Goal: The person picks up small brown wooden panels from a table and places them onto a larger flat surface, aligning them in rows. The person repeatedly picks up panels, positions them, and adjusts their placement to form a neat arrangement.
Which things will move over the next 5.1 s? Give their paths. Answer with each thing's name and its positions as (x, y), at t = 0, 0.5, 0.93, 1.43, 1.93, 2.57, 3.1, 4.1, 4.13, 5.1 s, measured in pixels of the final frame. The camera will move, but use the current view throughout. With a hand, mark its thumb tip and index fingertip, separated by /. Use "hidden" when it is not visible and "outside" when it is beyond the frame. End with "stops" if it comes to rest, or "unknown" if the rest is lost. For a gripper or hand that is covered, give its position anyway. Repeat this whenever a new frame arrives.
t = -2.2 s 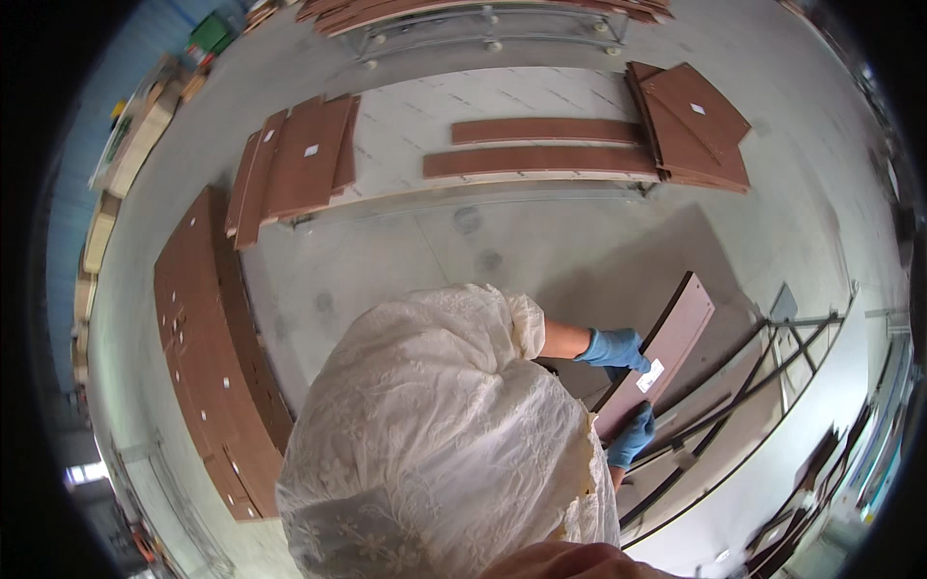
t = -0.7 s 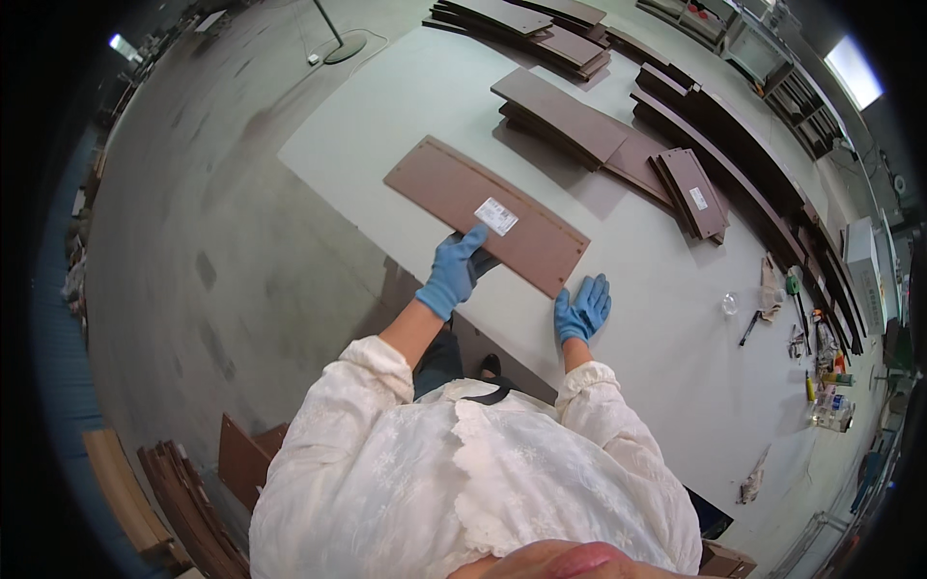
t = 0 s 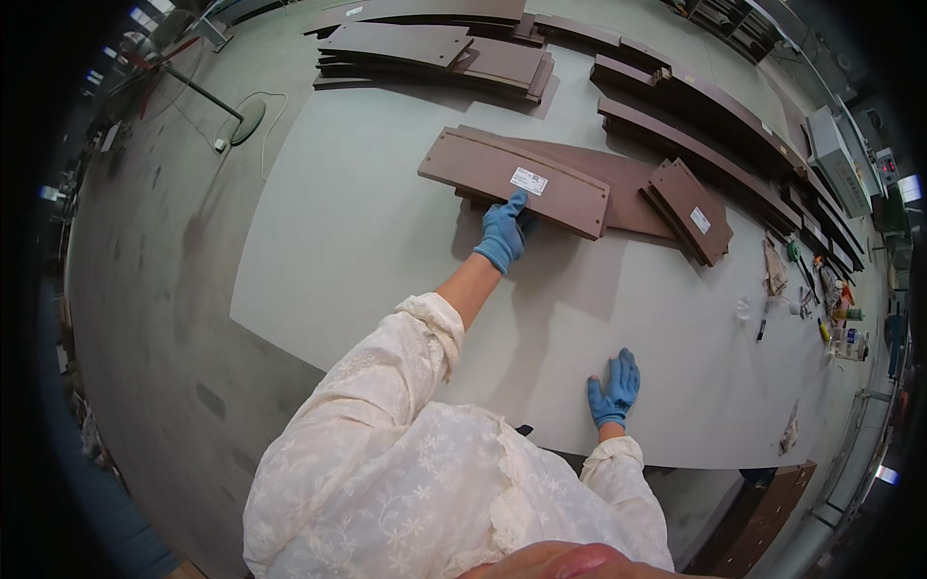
long brown panel with label: (514, 181) (515, 188) (521, 184) (517, 186) (513, 149) (495, 138) (514, 140) (509, 121) (512, 123) (517, 162)
small grooved brown panel: hidden hidden hidden hidden (547, 208) (547, 208) (547, 208) (565, 204) (565, 202) hidden
left hand: (521, 192)/(517, 194) (527, 205)/(535, 220) (443, 163)/(424, 170) (439, 153)/(443, 154) (421, 139)/(428, 145) (410, 142)/(416, 139) (437, 141)/(441, 140) (422, 141)/(434, 141) stops
right hand: (594, 377)/(612, 359) (602, 383)/(620, 363) (604, 382)/(624, 363) (603, 386)/(624, 367) (605, 385)/(626, 365) (606, 368)/(629, 356) (555, 238)/(576, 206) (580, 226)/(588, 198) (580, 225)/(588, 197) (585, 367)/(610, 358)

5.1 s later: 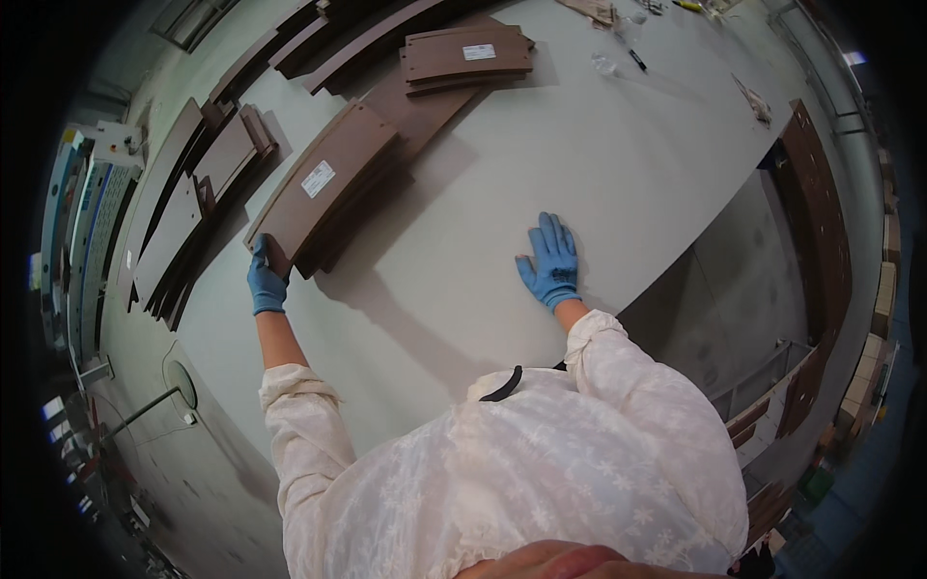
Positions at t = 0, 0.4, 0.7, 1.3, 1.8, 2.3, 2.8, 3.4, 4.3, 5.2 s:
long brown panel with label: (323, 181) (314, 181) (287, 179) (263, 204) (282, 190) (313, 198) (311, 200) (311, 200) hidden hidden
small grooved brown panel: hidden hidden (362, 191) (344, 182) (374, 196) (473, 224) (568, 257) (750, 296) (841, 291) (859, 296)
small grooved brown panel: hidden hidden hidden hidden hidden (402, 197) (529, 196) (745, 252) (842, 311) (856, 286)
left hand: (250, 245)/(263, 235) (269, 241)/(264, 235) (239, 261)/(256, 251) (237, 290)/(256, 277) (243, 272)/(258, 261) (255, 263)/(266, 262) (369, 251)/(373, 240) (745, 265)/(737, 259) (843, 268)/(838, 271) (860, 281)/(855, 282)
right hand: (522, 258)/(533, 231) (515, 247)/(528, 219) (425, 181)/(451, 150) (369, 164)/(395, 122) (426, 168)/(421, 171) (526, 232)/(518, 224) (617, 274)/(608, 263) (747, 310)/(743, 302) (831, 307)/(842, 303) (859, 301)/(852, 298)

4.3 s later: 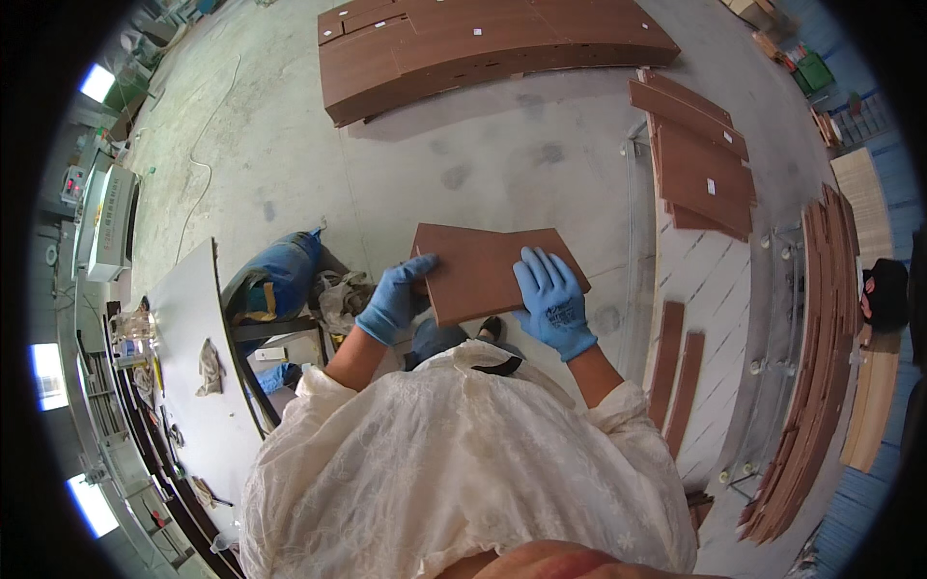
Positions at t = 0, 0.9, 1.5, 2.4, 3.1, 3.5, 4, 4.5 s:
small grooved brown panel: (481, 275) (598, 30) outside (542, 11) (532, 21) stops
small grooved brown panel: (547, 253) (575, 32) (547, 1) (533, 15) (522, 24) stops
left hand: (427, 257)/(439, 260) (567, 21)/(568, 32) outside/(538, 2) (526, 10)/(526, 16) (518, 20)/(518, 27) stops
right hand: (514, 308)/(519, 264) (605, 35)/(597, 48) (582, 9)/(584, 20) outside (524, 2)/outside (518, 2)/outside (525, 1)/outside outside

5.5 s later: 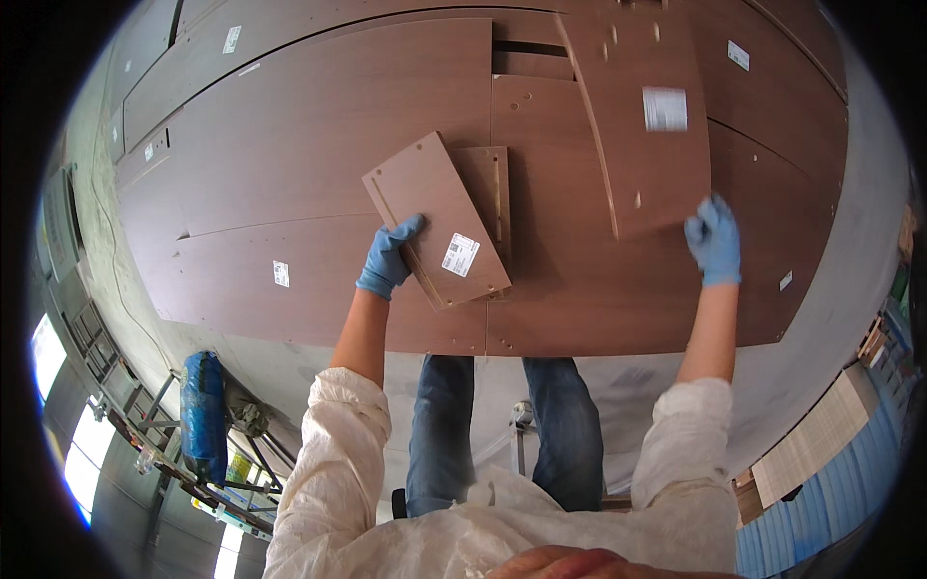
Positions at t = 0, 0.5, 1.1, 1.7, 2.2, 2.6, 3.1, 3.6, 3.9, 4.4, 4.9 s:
small grooved brown panel: (484, 195) (513, 130) (563, 141) (563, 121) (583, 60) (583, 48) (583, 40) (583, 35) (583, 34) (584, 36) (591, 35)
small grooved brown panel: (436, 221) (469, 181) (432, 163) (418, 149) (418, 149) (417, 151) (417, 147) (416, 144) stops
small square brown panel with holes: (645, 123) (612, 267) (611, 255) stops
left hand: (413, 221)/(422, 213) (433, 186)/(449, 173) (401, 163)/(413, 154) (386, 135)/(395, 132) (389, 134)/(396, 136) (387, 137)/(394, 139) (387, 133)/(394, 135) (386, 129)/(393, 132) stops
right hand: (692, 203)/(694, 205) (676, 292)/(683, 283) (557, 185)/(634, 148) (539, 177)/(591, 109) (625, 100)/(582, 40) (618, 90)/(587, 44) (608, 75)/(599, 35) (573, 53)/(578, 16) (566, 65)/(577, 26) (563, 75)/(582, 35) (572, 77)/(591, 37)

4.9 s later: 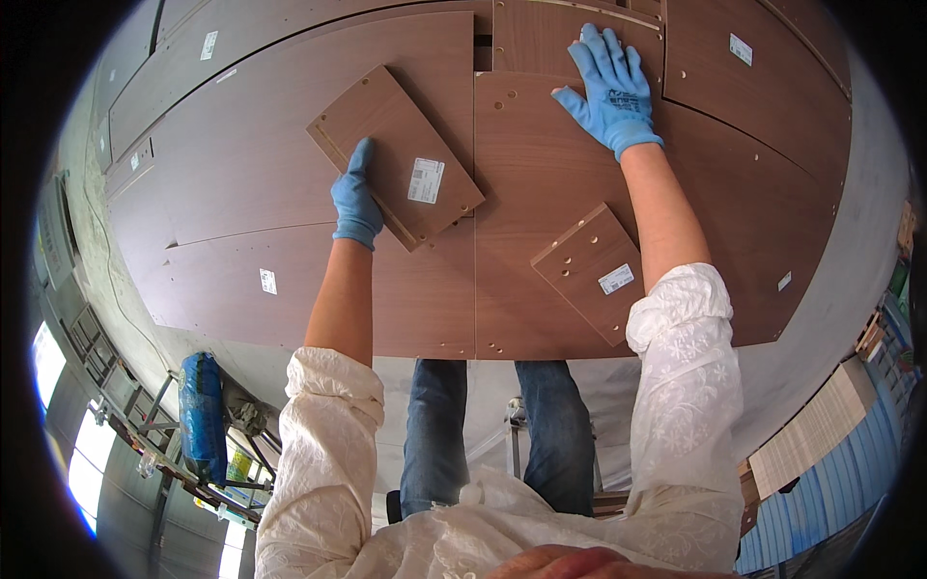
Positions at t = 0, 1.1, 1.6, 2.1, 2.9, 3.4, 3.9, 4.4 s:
small grooved brown panel: (395, 158) outside outside outside outside outside outside outside
left hand: (364, 144)/(371, 143) outside outside outside (598, 4)/outside outside outside outside
right hand: (554, 87)/(575, 42) (662, 130)/(696, 137) stops

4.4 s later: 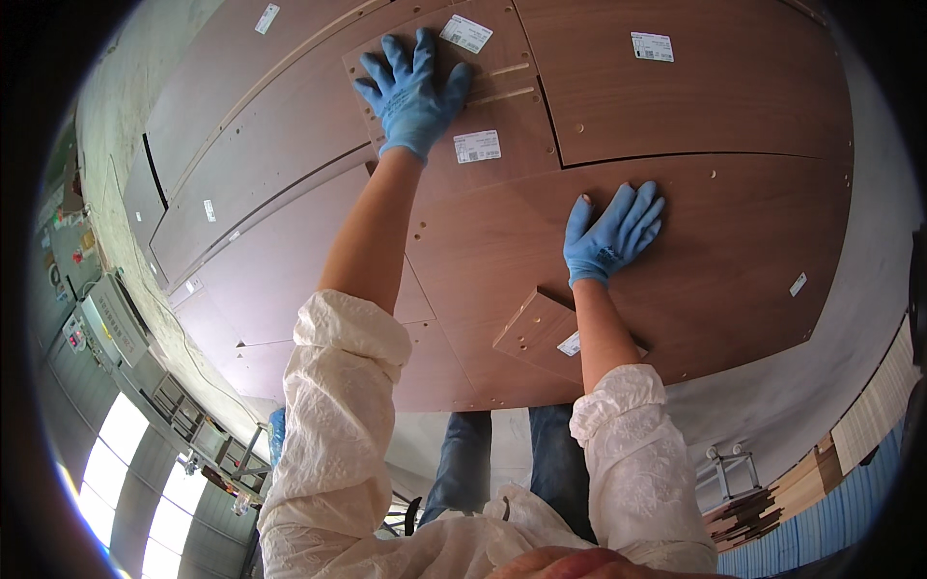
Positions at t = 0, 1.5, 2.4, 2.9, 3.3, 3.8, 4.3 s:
small grooved brown panel: (439, 59) (437, 55) (437, 55) (443, 45) (446, 47) (430, 40) (424, 80)
left hand: (465, 70)/(423, 30) (495, 162)/(432, 125) (413, 139)/(364, 103) (440, 85)/(399, 19) (434, 87)/(394, 14) (418, 70)/(374, 9) (415, 67)/(334, 53)

